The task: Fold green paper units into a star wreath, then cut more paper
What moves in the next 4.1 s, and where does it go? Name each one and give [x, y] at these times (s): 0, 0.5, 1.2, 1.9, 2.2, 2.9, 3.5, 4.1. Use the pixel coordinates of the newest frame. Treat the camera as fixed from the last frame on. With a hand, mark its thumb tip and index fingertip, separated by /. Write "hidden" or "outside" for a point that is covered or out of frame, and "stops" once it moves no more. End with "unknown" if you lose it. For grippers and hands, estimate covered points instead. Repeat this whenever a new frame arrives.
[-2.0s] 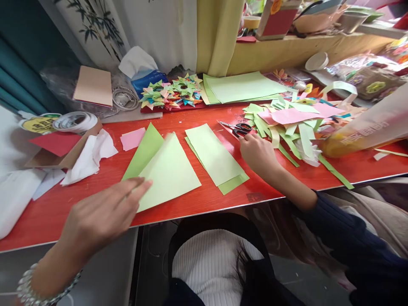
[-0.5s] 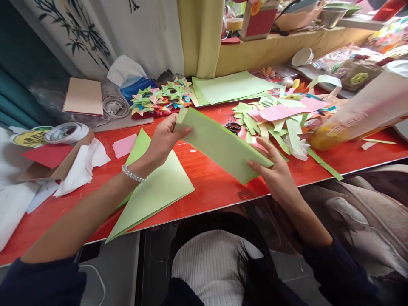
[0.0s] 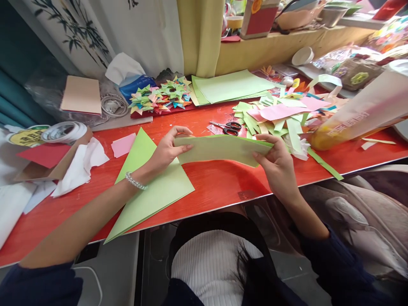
pale green square paper: [159, 190] [159, 190] [164, 187] [178, 192] [178, 192] [174, 182] [240, 226] [223, 232]
bright green square paper: [138, 156] [138, 156] [143, 160] [149, 190] [149, 190] [149, 190] [166, 171] [172, 164]
pale green rectangular paper strip: [223, 147] [223, 148] [212, 125] [136, 119] [130, 135] [119, 139] stops
bright green rectangular paper strip: [223, 153] [223, 154] [209, 145] [194, 136] [222, 129] [244, 143] stops
left hand: [194, 145]/[190, 135] [194, 143]/[194, 140] [150, 184]/[146, 166] [127, 134]/[130, 129] [108, 132]/[89, 111] [145, 209]/[157, 195] [149, 210]/[146, 179] [131, 191]/[140, 184]
right hand: [257, 150]/[255, 134] [253, 154]/[251, 145] [237, 131]/[243, 133] [218, 127]/[231, 137] [245, 127]/[250, 135] [224, 161]/[223, 126] [231, 168]/[226, 173] [219, 168]/[210, 178]

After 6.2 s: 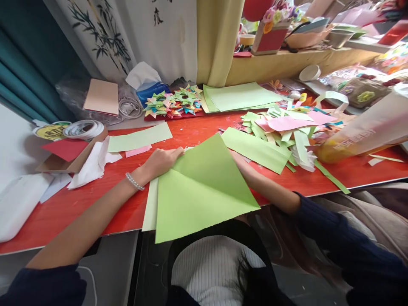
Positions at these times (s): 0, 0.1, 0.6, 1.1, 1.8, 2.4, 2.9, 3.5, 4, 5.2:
bright green square paper: [203, 187] [204, 185] [203, 164] [207, 147] [212, 176] [214, 181] [214, 186] [212, 185] [212, 185] [215, 187]
left hand: [181, 155]/[180, 156] [180, 153]/[179, 154] [182, 168]/[183, 162] [171, 165]/[177, 153] [191, 141]/[194, 136] [201, 143]/[196, 142] [197, 140]/[198, 145] [198, 147]/[197, 148] [197, 145]/[197, 147] [200, 150]/[200, 148]

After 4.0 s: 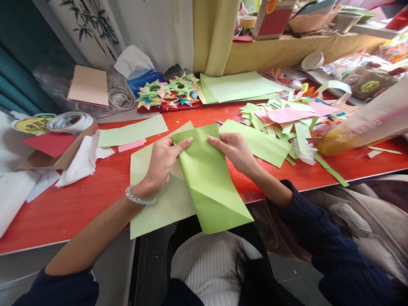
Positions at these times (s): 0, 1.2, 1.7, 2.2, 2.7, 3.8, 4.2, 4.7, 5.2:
bright green square paper: [210, 180] [213, 182] [215, 185] [217, 186] [211, 166] [198, 130] [195, 130] [193, 126] [181, 119]
left hand: [194, 138]/[193, 140] [197, 144]/[197, 141] [197, 142]/[196, 141] [195, 140]/[196, 146] [199, 145]/[201, 150] [197, 145]/[191, 156] [205, 151]/[204, 148] [205, 151]/[203, 150] [201, 146]/[198, 140]
right hand: [206, 140]/[212, 151] [212, 133]/[221, 144] [212, 133]/[221, 143] [194, 132]/[195, 124] [189, 117]/[194, 119] [234, 99]/[225, 112] [210, 151]/[208, 150] [208, 156]/[202, 150] [220, 137]/[211, 137]

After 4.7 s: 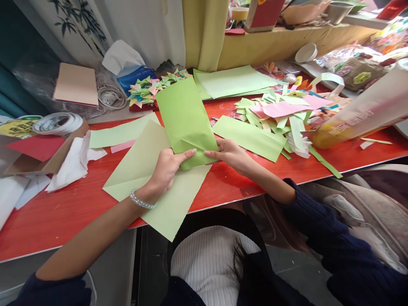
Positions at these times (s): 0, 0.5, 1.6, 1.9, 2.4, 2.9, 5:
bright green square paper: [186, 123] [172, 117] [195, 133] [195, 134] [197, 135] [197, 136] [199, 149]
left hand: [199, 149]/[198, 147] [195, 144]/[192, 138] [163, 120]/[160, 120] [163, 119]/[160, 121] [164, 119]/[158, 130] [163, 121]/[158, 132] unknown
right hand: [202, 153]/[197, 148] [214, 134]/[205, 134] [229, 115]/[237, 126] [231, 114]/[233, 122] [235, 112]/[256, 129] [233, 115]/[252, 130] [224, 130]/[238, 137]

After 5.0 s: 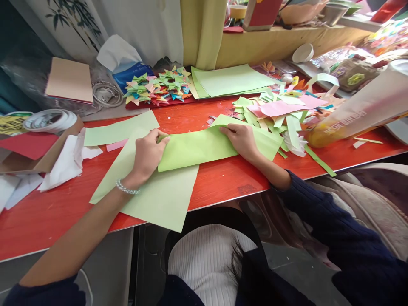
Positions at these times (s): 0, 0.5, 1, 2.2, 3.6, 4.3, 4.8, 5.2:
bright green square paper: [196, 148] [199, 155] [199, 154] [192, 148] [192, 152] [193, 163] [195, 156] [196, 159]
right hand: [221, 128]/[235, 136] [217, 131]/[231, 138] [216, 131]/[232, 137] [230, 146]/[225, 132] [234, 168]/[227, 157] [233, 187]/[226, 173] [231, 180]/[227, 182] [232, 182]/[226, 182]

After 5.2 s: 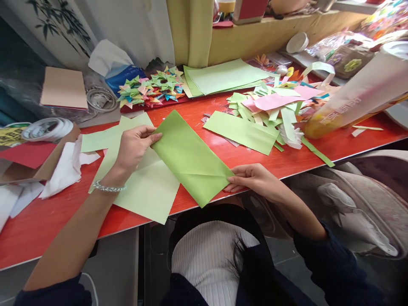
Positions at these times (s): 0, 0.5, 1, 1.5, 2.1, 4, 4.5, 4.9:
bright green square paper: [191, 158] [193, 160] [194, 156] [190, 164] [177, 147] [252, 186] [255, 186] [255, 186]
bright green rectangular paper strip: [241, 133] [241, 133] [241, 133] [241, 133] [241, 133] [259, 62] [215, 177] [257, 177]
left hand: [165, 134]/[161, 133] [166, 136]/[163, 130] [156, 132]/[161, 121] [162, 138]/[164, 126] [145, 129]/[144, 113] [211, 7]/outside [239, 110]/[230, 119] [228, 131]/[231, 130]
right hand: [226, 179]/[221, 179] [226, 180]/[223, 181] [223, 173]/[229, 178] [223, 167]/[216, 165] [211, 161]/[206, 152] [268, 181]/[261, 169] [291, 159]/[288, 151] [250, 161]/[246, 167]

